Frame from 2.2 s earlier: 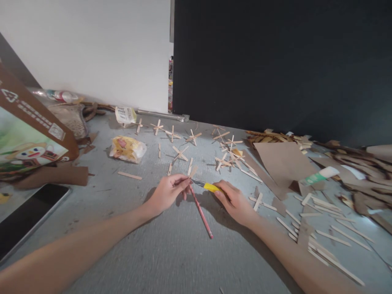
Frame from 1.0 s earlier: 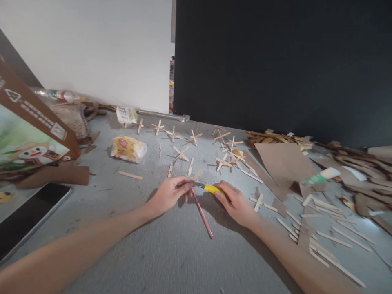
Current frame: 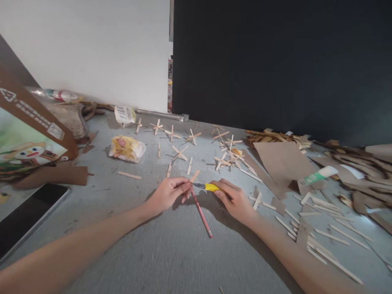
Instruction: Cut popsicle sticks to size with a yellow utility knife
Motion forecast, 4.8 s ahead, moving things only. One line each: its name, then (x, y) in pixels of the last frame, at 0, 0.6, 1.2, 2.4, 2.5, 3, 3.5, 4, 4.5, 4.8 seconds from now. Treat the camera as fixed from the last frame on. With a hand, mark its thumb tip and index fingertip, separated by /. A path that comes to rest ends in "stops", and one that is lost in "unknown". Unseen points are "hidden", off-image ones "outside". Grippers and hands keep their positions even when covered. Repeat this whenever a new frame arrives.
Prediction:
yellow utility knife: (210, 187) (209, 187) (209, 187) (209, 189) (209, 189) (209, 188) (214, 182) (222, 177) (214, 192) (209, 197)
wooden popsicle stick: (192, 180) (191, 179) (194, 178) (193, 179) (193, 179) (193, 178) (190, 177) (196, 183) (191, 186) (193, 192)
left hand: (193, 182)/(188, 196) (193, 182)/(188, 197) (194, 183)/(190, 196) (193, 185)/(191, 197) (193, 185)/(191, 197) (193, 185)/(190, 194) (194, 181)/(190, 190) (193, 183)/(191, 184) (191, 191)/(192, 192) (195, 196)/(197, 192)
right hand: (215, 189)/(207, 187) (215, 190)/(207, 187) (214, 191)/(205, 188) (213, 193)/(207, 188) (213, 193)/(208, 188) (214, 193)/(209, 187) (217, 188)/(213, 182) (226, 181)/(221, 180) (209, 195)/(209, 194) (203, 199)/(203, 202)

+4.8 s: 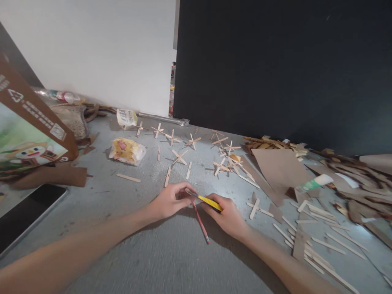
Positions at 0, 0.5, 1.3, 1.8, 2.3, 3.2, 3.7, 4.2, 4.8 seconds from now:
wooden popsicle stick: (192, 197) (194, 200) (185, 185) (185, 183) (188, 190) (191, 196) (193, 200) stops
left hand: (194, 201)/(196, 197) (199, 198)/(195, 202) (193, 191)/(190, 179) (187, 190)/(187, 181) (184, 186)/(183, 191) (189, 222)/(194, 205) (190, 223)/(194, 202) stops
right hand: (201, 204)/(201, 207) (202, 206)/(205, 205) (208, 207)/(197, 191) (209, 206)/(199, 190) (210, 204)/(201, 187) (211, 202)/(203, 186) (209, 206)/(197, 195) stops

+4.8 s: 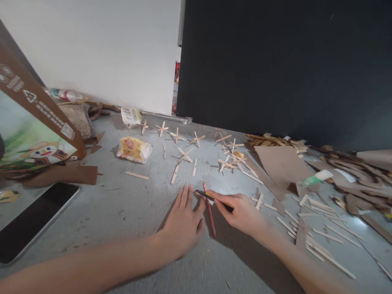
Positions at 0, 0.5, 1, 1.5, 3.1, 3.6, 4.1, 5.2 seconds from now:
wooden popsicle stick: (198, 196) (198, 196) (198, 198) (198, 197) (198, 194) (198, 194) (198, 194) (190, 183)
left hand: (199, 219)/(204, 198) (200, 219)/(203, 200) (200, 219)/(204, 199) (200, 219)/(204, 199) (200, 219)/(203, 200) (200, 218)/(202, 199) (200, 218)/(201, 199) (197, 188)/(193, 174)

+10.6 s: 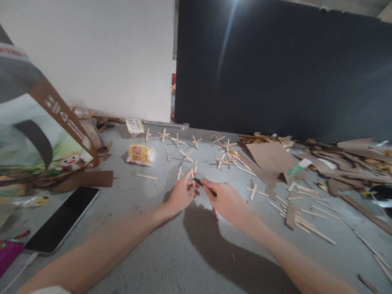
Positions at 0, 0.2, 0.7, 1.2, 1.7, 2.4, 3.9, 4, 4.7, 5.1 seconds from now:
right hand: (207, 186)/(199, 183) (206, 190)/(198, 185) (206, 187)/(199, 187) (205, 184)/(200, 188) (205, 183)/(200, 191) (203, 184)/(197, 187) (202, 187)/(196, 187) (202, 185)/(197, 191) unknown

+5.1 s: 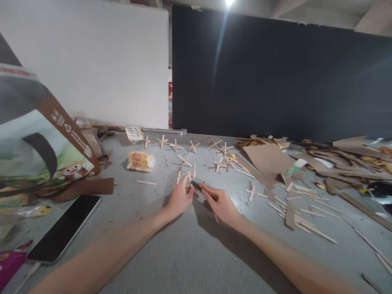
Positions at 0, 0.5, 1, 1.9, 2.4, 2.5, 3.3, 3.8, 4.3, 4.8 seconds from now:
left hand: (197, 188)/(196, 178) (200, 185)/(197, 178) (199, 182)/(196, 177) (198, 179)/(196, 177) (197, 180)/(197, 177) (196, 180)/(198, 178) (194, 179)/(194, 179) stops
right hand: (204, 191)/(197, 186) (208, 194)/(199, 186) (212, 190)/(201, 189) (212, 189)/(202, 190) (212, 188)/(203, 191) stops

